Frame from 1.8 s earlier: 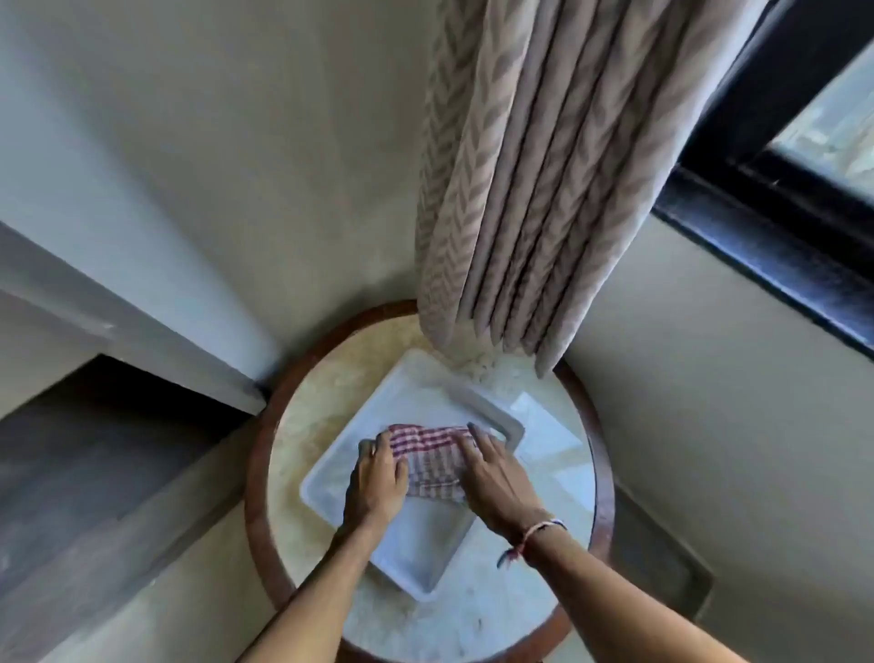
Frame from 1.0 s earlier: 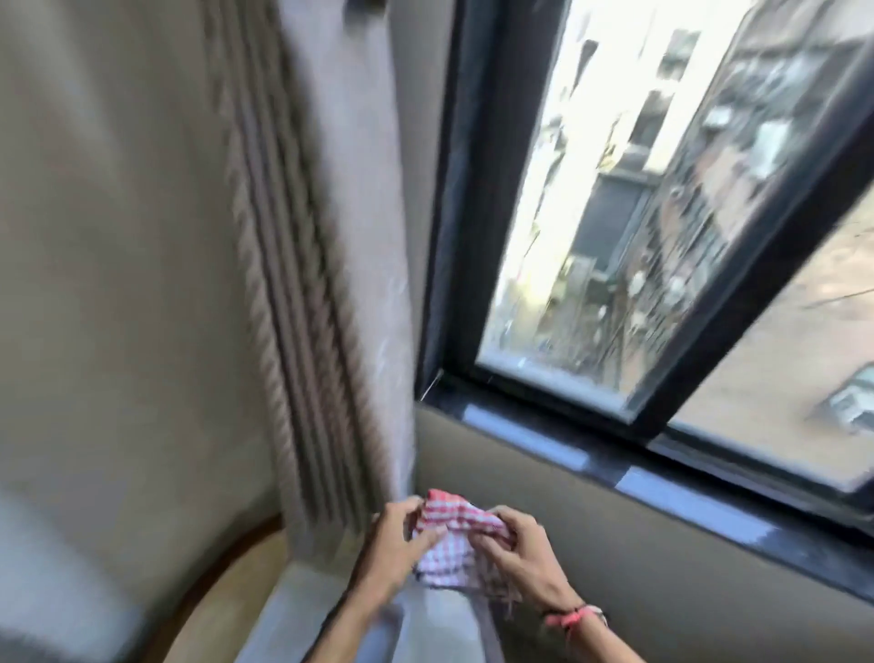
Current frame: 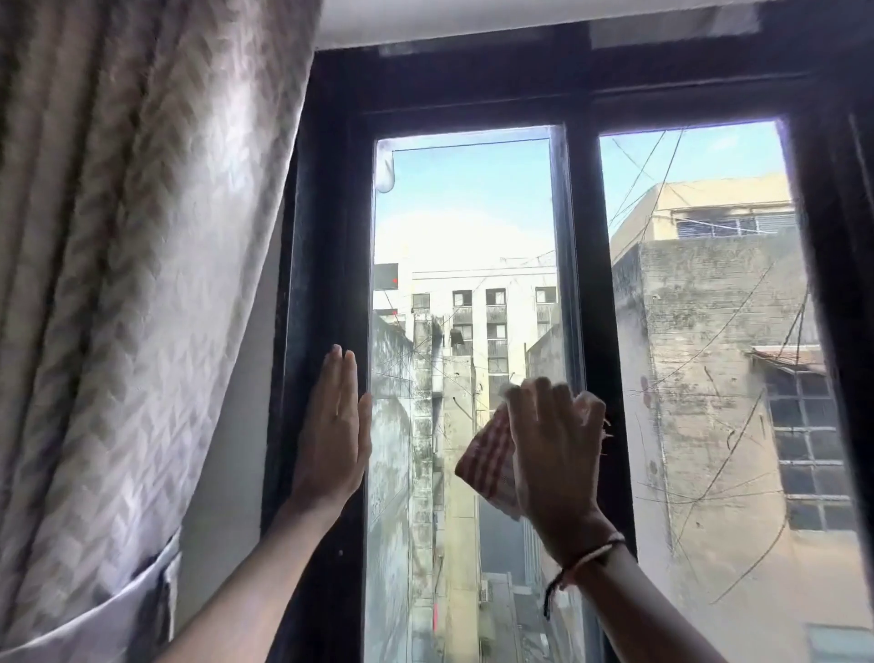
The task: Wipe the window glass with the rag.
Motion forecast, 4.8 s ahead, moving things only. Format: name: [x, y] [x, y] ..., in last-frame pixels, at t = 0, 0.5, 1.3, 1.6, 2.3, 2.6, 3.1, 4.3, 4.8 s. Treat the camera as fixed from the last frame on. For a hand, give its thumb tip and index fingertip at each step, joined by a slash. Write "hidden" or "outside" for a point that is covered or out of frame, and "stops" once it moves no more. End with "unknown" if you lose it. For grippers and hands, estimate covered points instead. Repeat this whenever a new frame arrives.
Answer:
red and white checkered rag: [512, 451] [533, 375] [538, 430] [477, 386] [475, 435] [478, 470] [462, 330] [454, 409] [538, 465]
left hand: [364, 391]/[346, 352] [378, 404]/[355, 363] [372, 416]/[359, 373] [365, 415]/[355, 372] [365, 415]/[357, 374] [365, 415]/[355, 374] [358, 406]/[345, 365] [349, 412]/[345, 375] [374, 446]/[357, 407]
right hand: [534, 427]/[517, 400] [487, 375]/[506, 360] [481, 458]/[499, 402] [439, 436]/[437, 378] [465, 473]/[447, 425] [467, 535]/[449, 480] [423, 384]/[424, 327] [430, 466]/[417, 399] [548, 516]/[499, 462]

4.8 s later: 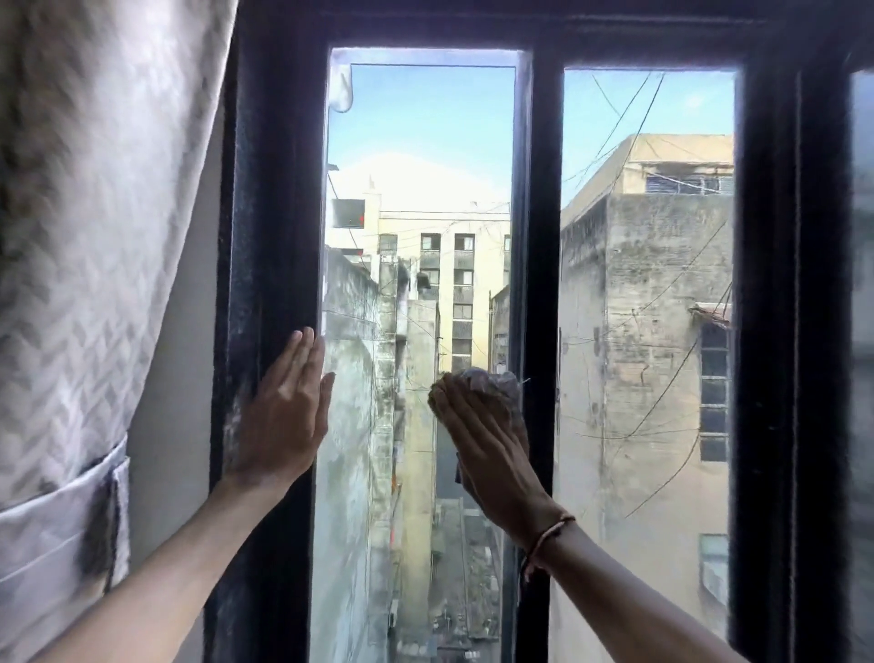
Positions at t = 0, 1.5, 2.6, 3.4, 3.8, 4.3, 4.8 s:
red and white checkered rag: [482, 394] [744, 392] [697, 309] [673, 276] [737, 407] [664, 436] [625, 389]
left hand: [326, 372]/[311, 336] [549, 340]/[538, 292] [545, 342]/[539, 294] [541, 336]/[535, 290] [542, 338]/[535, 291] [542, 339]/[538, 291] [548, 344]/[541, 294]
right hand: [488, 438]/[447, 390] [687, 398]/[704, 353] [658, 318]/[682, 284] [630, 287]/[646, 265] [675, 435]/[695, 384] [629, 476]/[629, 418] [615, 427]/[577, 378]

